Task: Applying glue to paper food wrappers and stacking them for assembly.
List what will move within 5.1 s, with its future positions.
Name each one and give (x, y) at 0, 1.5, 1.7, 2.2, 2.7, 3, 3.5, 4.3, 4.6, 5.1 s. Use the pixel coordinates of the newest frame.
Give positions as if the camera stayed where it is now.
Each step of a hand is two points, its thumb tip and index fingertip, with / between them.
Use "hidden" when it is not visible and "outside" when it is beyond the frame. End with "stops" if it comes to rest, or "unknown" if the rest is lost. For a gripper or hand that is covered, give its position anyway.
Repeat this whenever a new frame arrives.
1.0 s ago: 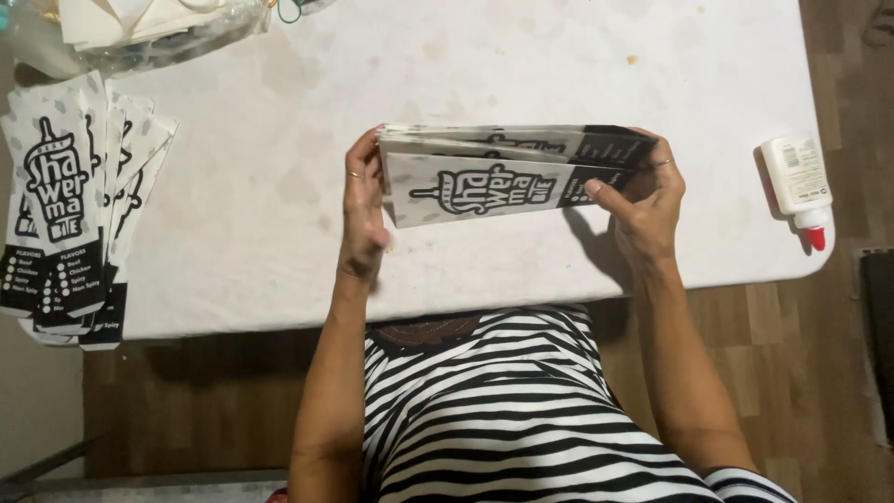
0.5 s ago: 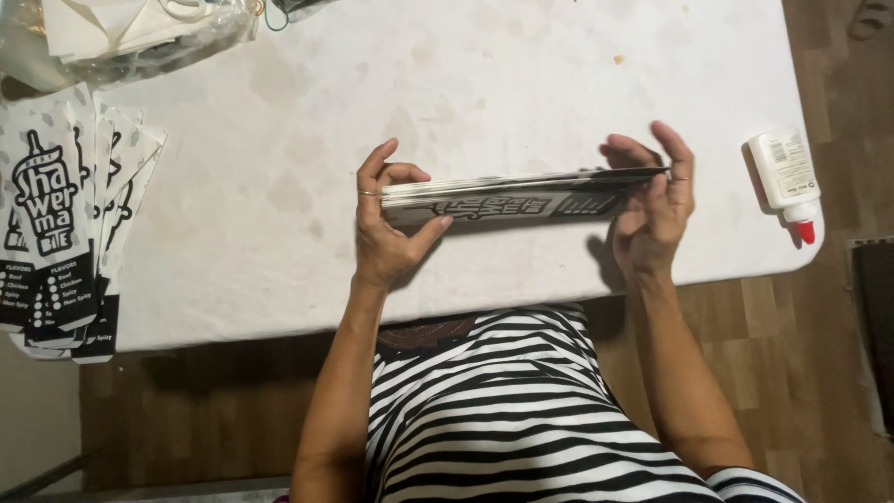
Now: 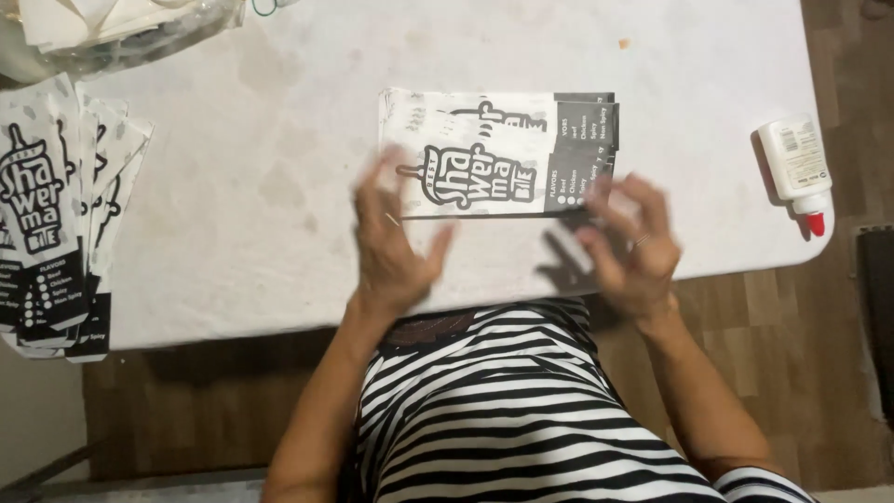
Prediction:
stack of black-and-white printed shawarma wrappers: (500, 154) (499, 161) (503, 169) (503, 203) (511, 207) (514, 205) (515, 190) (518, 201) (522, 202) (506, 225)
left hand: (450, 217)/(401, 159) (435, 183)/(383, 122) (432, 184)/(394, 132) (444, 220)/(374, 155) (447, 210)/(391, 147) (452, 212)/(396, 143) (457, 211)/(409, 152) (453, 217)/(413, 167) (457, 216)/(420, 170) (447, 240)/(413, 191)
right hand: (577, 229)/(590, 198) (574, 209)/(590, 128) (581, 198)/(586, 152) (608, 213)/(619, 199) (658, 221)/(664, 219) (656, 203)/(660, 200) (703, 199)/(692, 152) (648, 217)/(651, 213) (638, 224)/(674, 160) (626, 241)/(646, 216)

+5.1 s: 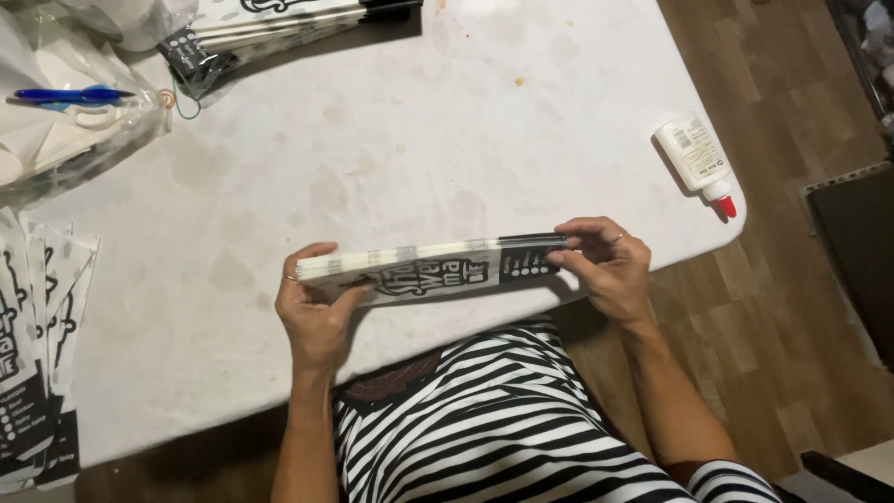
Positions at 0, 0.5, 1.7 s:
stack of black-and-white printed shawarma wrappers: (434, 265) (380, 347) (392, 265)
left hand: (385, 289)/(342, 252) (538, 352)/(520, 348) (325, 300)/(280, 257)
right hand: (555, 255)/(566, 228) (557, 377)/(558, 348) (484, 251)/(483, 201)

